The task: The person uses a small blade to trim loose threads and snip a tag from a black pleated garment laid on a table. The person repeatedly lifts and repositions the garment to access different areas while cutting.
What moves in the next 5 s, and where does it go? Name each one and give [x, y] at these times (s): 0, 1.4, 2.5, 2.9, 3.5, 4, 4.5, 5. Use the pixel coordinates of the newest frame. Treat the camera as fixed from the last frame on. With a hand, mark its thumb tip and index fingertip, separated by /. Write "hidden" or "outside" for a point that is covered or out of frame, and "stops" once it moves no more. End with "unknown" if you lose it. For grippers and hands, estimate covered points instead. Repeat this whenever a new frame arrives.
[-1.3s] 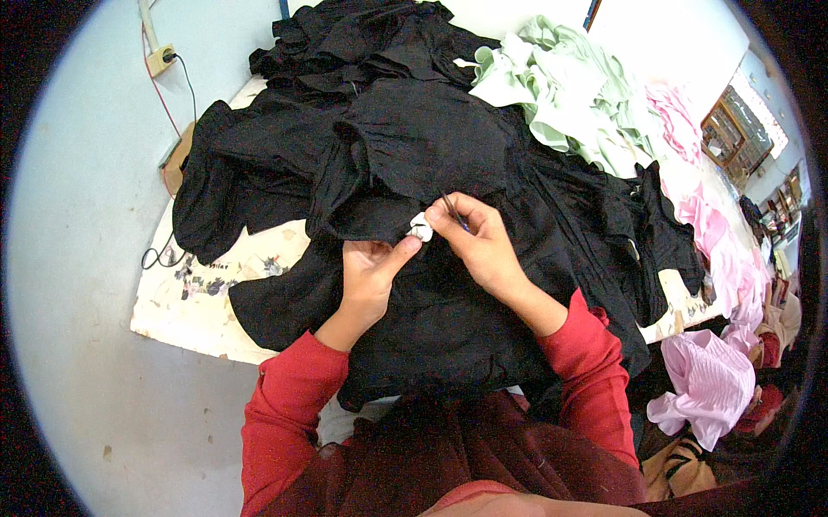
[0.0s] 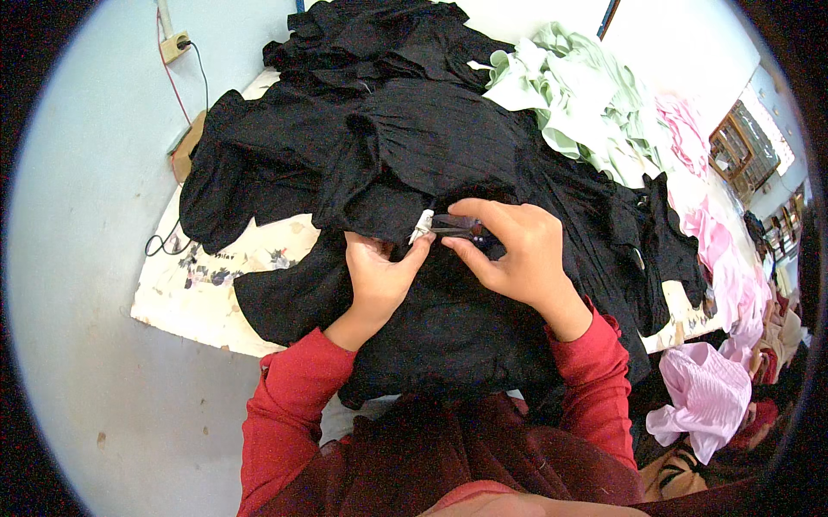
small thread snips with blue handle: [459, 227] [490, 224] [494, 222] [471, 239] [475, 247] [484, 240] [483, 214] [468, 286]
left hand: [427, 237]/[390, 204] [402, 228]/[411, 212] [425, 247]/[414, 217] [420, 236]/[411, 209] [417, 240]/[413, 220] [419, 238]/[414, 214] [364, 228]/[389, 228] [384, 275]/[396, 300]
right hand: [449, 241]/[455, 213] [460, 213]/[462, 205] [454, 223]/[457, 217] [438, 248]/[449, 212] [466, 259]/[468, 233] [468, 246]/[473, 229] [447, 233]/[452, 199] [440, 278]/[434, 248]

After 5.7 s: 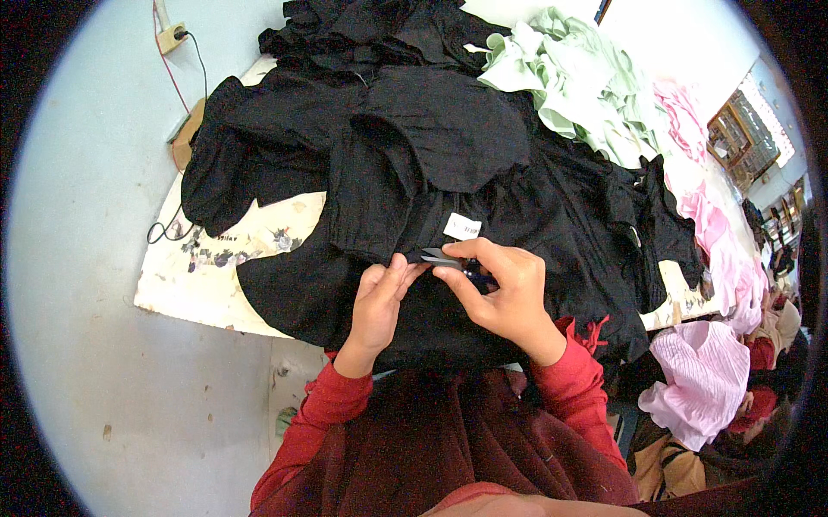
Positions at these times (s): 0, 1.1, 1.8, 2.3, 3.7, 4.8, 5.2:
black pleated garment: [432, 204] [424, 206] [422, 192] [431, 188] [449, 199] [452, 196] [455, 193]
small thread snips with blue handle: [455, 261] [495, 208] [431, 192] [499, 146] [509, 153] [545, 148] [586, 120]
left hand: [388, 259]/[397, 278] [365, 294]/[368, 276] [366, 78]/[357, 75] [395, 124]/[386, 77] [461, 145]/[468, 124] [469, 130]/[450, 135] [444, 102]/[429, 126]
right hand: [440, 271]/[451, 252] [460, 210]/[466, 183] [431, 193]/[427, 177] [461, 143]/[467, 141] [488, 152]/[499, 136] [506, 132]/[509, 109] [553, 107]/[533, 106]

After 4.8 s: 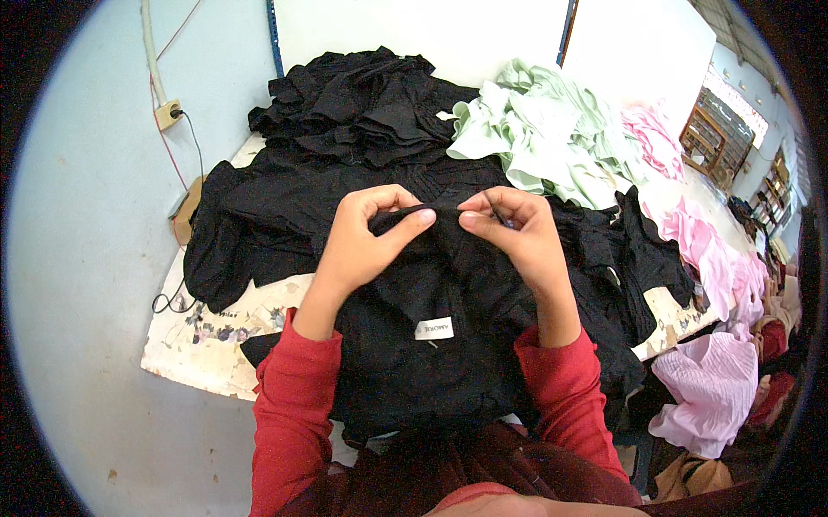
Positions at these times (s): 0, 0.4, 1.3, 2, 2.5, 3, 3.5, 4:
black pleated garment: [424, 271] [426, 269] [428, 268] [417, 274] [407, 287] [404, 289] [410, 298] [416, 301]
small thread snips with blue handle: [499, 217] [537, 182] [475, 243] [515, 202] [552, 267] [486, 350] [493, 400] [430, 283]
left hand: [429, 212]/[414, 218] [404, 190]/[394, 212] [394, 222]/[392, 222] [383, 297]/[371, 305] [316, 297]/[328, 284] [320, 297]/[331, 279] [443, 408]/[450, 397] [430, 344]/[436, 333]
right hand: [462, 210]/[464, 186] [503, 177]/[488, 178] [449, 250]/[445, 207] [482, 200]/[488, 202] [530, 262]/[525, 236] [469, 346]/[448, 328] [461, 386]/[453, 375] [413, 294]/[426, 268]

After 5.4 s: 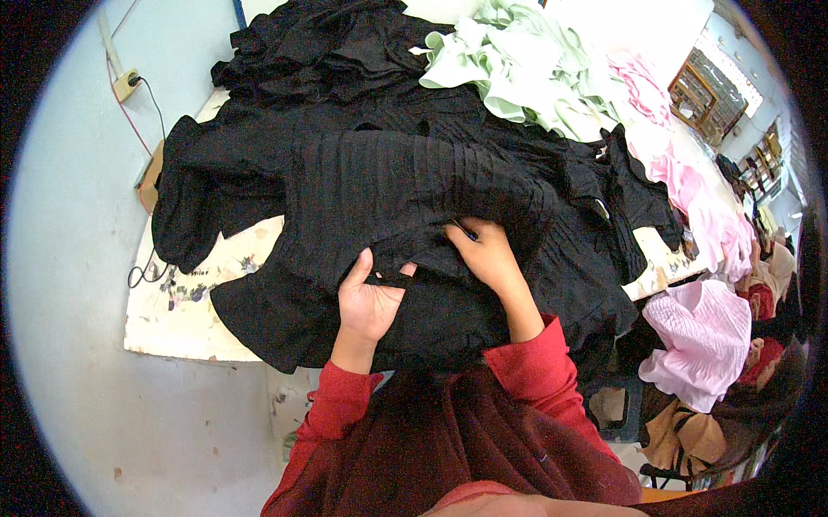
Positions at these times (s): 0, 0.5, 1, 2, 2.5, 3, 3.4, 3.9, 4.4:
black pleated garment: [404, 222] [398, 230] [392, 229] [386, 232] stops
small thread snips with blue handle: [468, 231] [474, 270] [457, 229] [444, 258] [480, 340] [437, 274] [459, 275] [457, 267] [444, 270]
left hand: [361, 247]/[384, 226] [355, 252]/[381, 230] [342, 254]/[369, 233] [383, 278]/[382, 247] [392, 287]/[383, 253] [371, 277]/[381, 250] [384, 270]/[386, 253] [366, 263]/[381, 243] [366, 262]/[380, 242]
right hand: [442, 228]/[451, 221] [434, 261]/[435, 225] [429, 228]/[432, 211] [406, 263]/[407, 263] [448, 354]/[440, 341] [444, 271]/[416, 247] [428, 263]/[437, 258] [438, 281]/[443, 244] [430, 276]/[436, 260]

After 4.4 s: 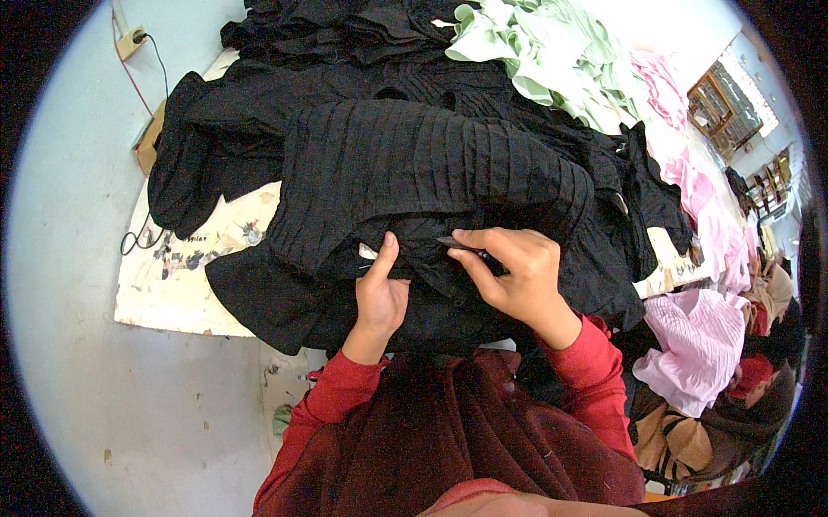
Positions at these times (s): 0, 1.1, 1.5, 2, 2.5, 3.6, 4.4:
small thread snips with blue handle: [471, 249] [460, 285] [486, 260] [464, 266] [475, 264] [477, 265] [466, 264]
left hand: [384, 234]/[399, 214] [394, 237]/[406, 235] [431, 269]/[414, 232] [434, 271]/[416, 244] [436, 274]/[419, 246] [437, 277]/[421, 254] [432, 265]/[420, 244]
right hand: [455, 254]/[463, 237] [452, 269]/[439, 254] [468, 269]/[462, 239] [462, 277]/[474, 263] [468, 275]/[474, 255] [445, 271]/[443, 259] [460, 277]/[468, 261]

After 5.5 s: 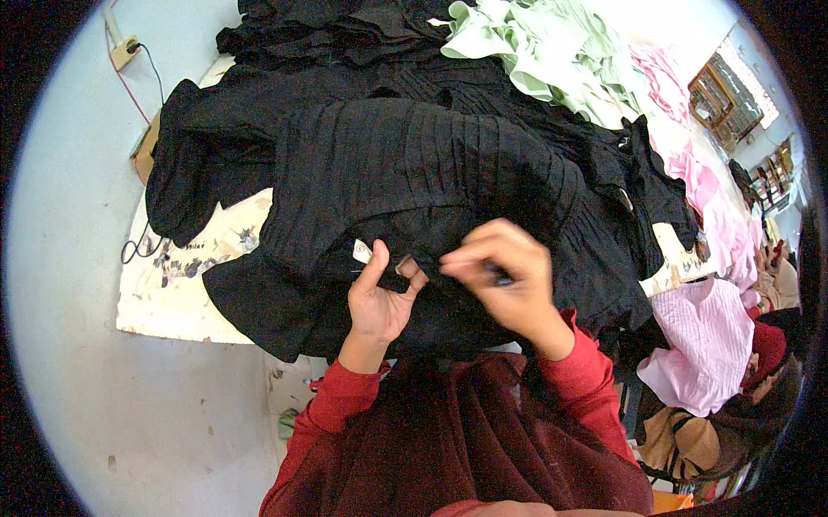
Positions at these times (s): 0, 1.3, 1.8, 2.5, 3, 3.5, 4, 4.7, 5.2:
black pleated garment: [404, 207] [418, 221] [416, 223] [413, 219] [409, 221] [415, 219] [415, 215] [410, 219] [406, 218]
small thread snips with blue handle: [493, 273] [494, 303] [508, 270] [459, 262] [466, 242] [490, 248] [430, 237] [466, 277] [454, 260]
left hand: [366, 241]/[383, 240] [385, 266]/[416, 249] [389, 264]/[393, 255] [393, 283]/[404, 275] [417, 231]/[401, 225] [379, 234]/[385, 242] [410, 256]/[391, 242] [379, 255]/[389, 256] [377, 260]/[391, 248]
right hand: [460, 268]/[459, 256] [450, 291]/[451, 273] [462, 282]/[459, 283] [458, 255]/[430, 228] [438, 234]/[431, 204] [454, 251]/[446, 234] [423, 235]/[409, 215] [444, 286]/[443, 259] [434, 270]/[437, 244]

